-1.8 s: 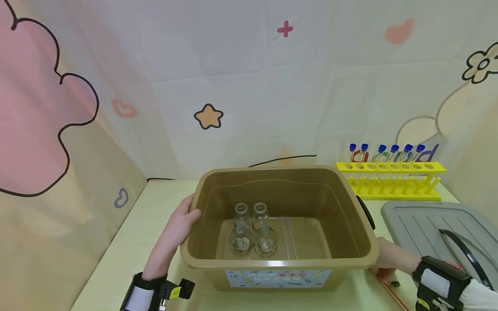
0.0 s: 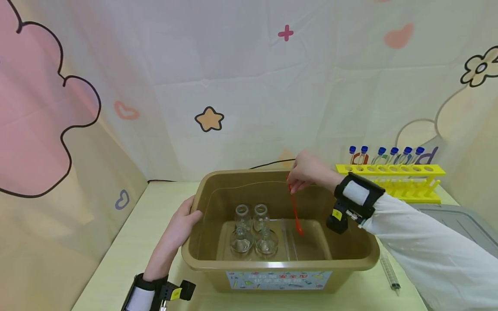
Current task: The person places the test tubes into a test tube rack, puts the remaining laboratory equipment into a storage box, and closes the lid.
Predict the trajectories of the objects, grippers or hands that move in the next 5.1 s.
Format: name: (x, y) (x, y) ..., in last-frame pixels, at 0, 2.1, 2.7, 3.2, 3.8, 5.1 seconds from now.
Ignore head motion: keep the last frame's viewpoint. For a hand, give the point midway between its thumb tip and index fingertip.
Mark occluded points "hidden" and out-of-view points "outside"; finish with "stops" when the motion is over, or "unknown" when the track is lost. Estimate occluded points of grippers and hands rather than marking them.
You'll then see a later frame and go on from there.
red plastic spatula: (295, 207) hidden (299, 242) stops

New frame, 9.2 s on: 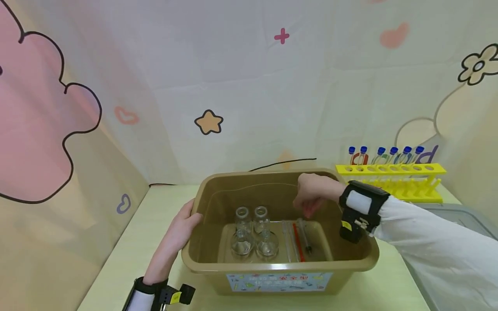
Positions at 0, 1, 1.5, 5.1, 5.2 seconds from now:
tan plastic storage box: (280, 231) (280, 231) (280, 231) (307, 223) (307, 223)
left hand: (211, 206) (211, 205) (211, 202) (234, 195) (234, 195)
right hand: (300, 201) (354, 185) (338, 192) unknown

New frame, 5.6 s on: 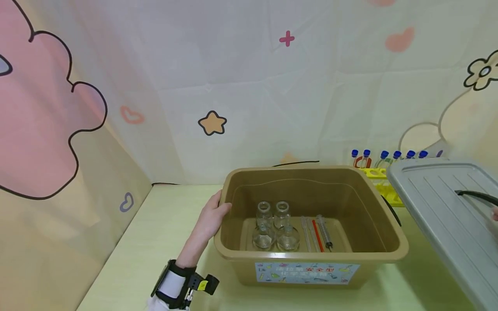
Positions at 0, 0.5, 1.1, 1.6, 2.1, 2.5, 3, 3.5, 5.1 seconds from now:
gray box lid with black handle: hidden hidden (341, 195) (306, 204) (304, 210) stops
left hand: (236, 195) (234, 192) (221, 190) (223, 194) (223, 198) (229, 195) (231, 199) stops

